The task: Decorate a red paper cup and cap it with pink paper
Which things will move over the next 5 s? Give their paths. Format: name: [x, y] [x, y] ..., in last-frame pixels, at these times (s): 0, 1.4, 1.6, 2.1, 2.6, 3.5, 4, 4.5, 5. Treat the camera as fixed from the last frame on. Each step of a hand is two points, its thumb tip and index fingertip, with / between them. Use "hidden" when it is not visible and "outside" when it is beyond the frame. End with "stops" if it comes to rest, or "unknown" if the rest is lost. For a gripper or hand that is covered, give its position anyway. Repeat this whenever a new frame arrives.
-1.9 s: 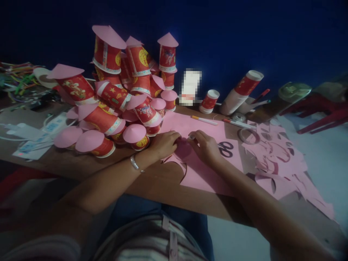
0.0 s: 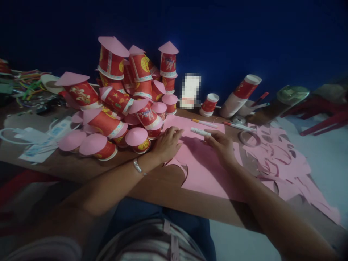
left hand: [180, 142]/[183, 131] [185, 154]/[185, 139] [184, 155]/[184, 140] [183, 155]/[183, 141] [184, 142]/[183, 142] [185, 140]/[179, 143] [189, 146]/[182, 148] [189, 147]/[183, 148] [189, 147]/[185, 150]
right hand: [204, 134]/[203, 132] [208, 133]/[206, 130] [204, 136]/[202, 132] [189, 154]/[187, 143] unknown

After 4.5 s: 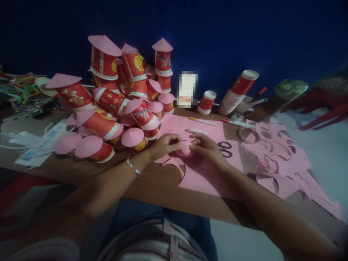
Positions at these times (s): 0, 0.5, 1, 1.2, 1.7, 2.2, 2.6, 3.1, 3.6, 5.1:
left hand: [186, 146]/[180, 147] [187, 147]/[182, 149] [188, 146]/[183, 149] [187, 145]/[182, 149] [188, 143]/[185, 146] [190, 152]/[184, 150] [188, 154]/[184, 150] [188, 154]/[184, 150] [189, 153]/[184, 150] [189, 151]/[184, 148]
right hand: [190, 146]/[190, 137] [187, 148]/[189, 137] [186, 149]/[189, 137] [186, 149]/[187, 139] [187, 147]/[190, 151] stops

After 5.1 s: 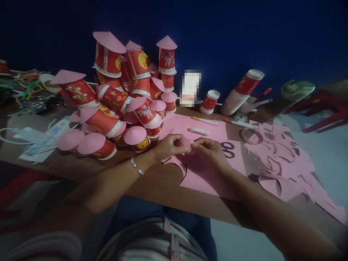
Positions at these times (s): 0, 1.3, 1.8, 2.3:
left hand: [192, 150]/[187, 148] [189, 150]/[184, 149] [187, 142]/[183, 144] [188, 142]/[185, 143]

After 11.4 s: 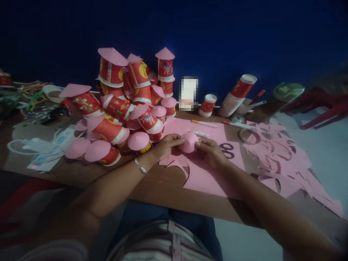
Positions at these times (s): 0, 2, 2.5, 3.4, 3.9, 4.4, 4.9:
pink paper cone cap: [189, 142] [189, 145] [189, 144] [185, 138] [186, 135] [180, 122] [169, 127]
left hand: [186, 140]/[181, 142] [185, 140]/[183, 143] [184, 138]/[182, 142] [179, 133]/[176, 135] [182, 136]/[179, 134] [190, 150]/[183, 148] [192, 165]/[186, 165]

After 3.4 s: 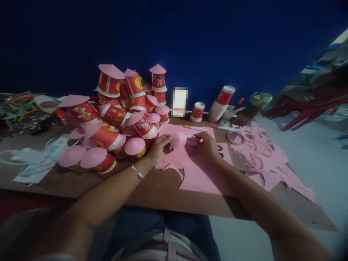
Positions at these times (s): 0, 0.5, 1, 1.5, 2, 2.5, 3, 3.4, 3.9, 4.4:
pink paper cone cap: [178, 140] [179, 137] [173, 127] [164, 131] stops
small red paper cup: [198, 111] [198, 111] [198, 111] [198, 111] [198, 111] [198, 111] [197, 111] [197, 108] [202, 98] [181, 147]
left hand: [173, 137]/[171, 139] [176, 139]/[173, 138] [183, 151]/[177, 151] [186, 166]/[181, 167] [186, 160]/[178, 161] [187, 161]/[179, 161] [186, 160]/[180, 160] [186, 159]/[180, 160] [185, 158]/[180, 157] [188, 158]/[181, 141]
right hand: [195, 139]/[193, 138] [190, 133]/[187, 134] [182, 126]/[182, 123] [172, 128]/[171, 127] [191, 133]/[188, 130] [201, 136]/[199, 132] [195, 107]/[199, 100] [197, 100]/[200, 96] [205, 91]/[207, 88] [182, 148]/[180, 136]

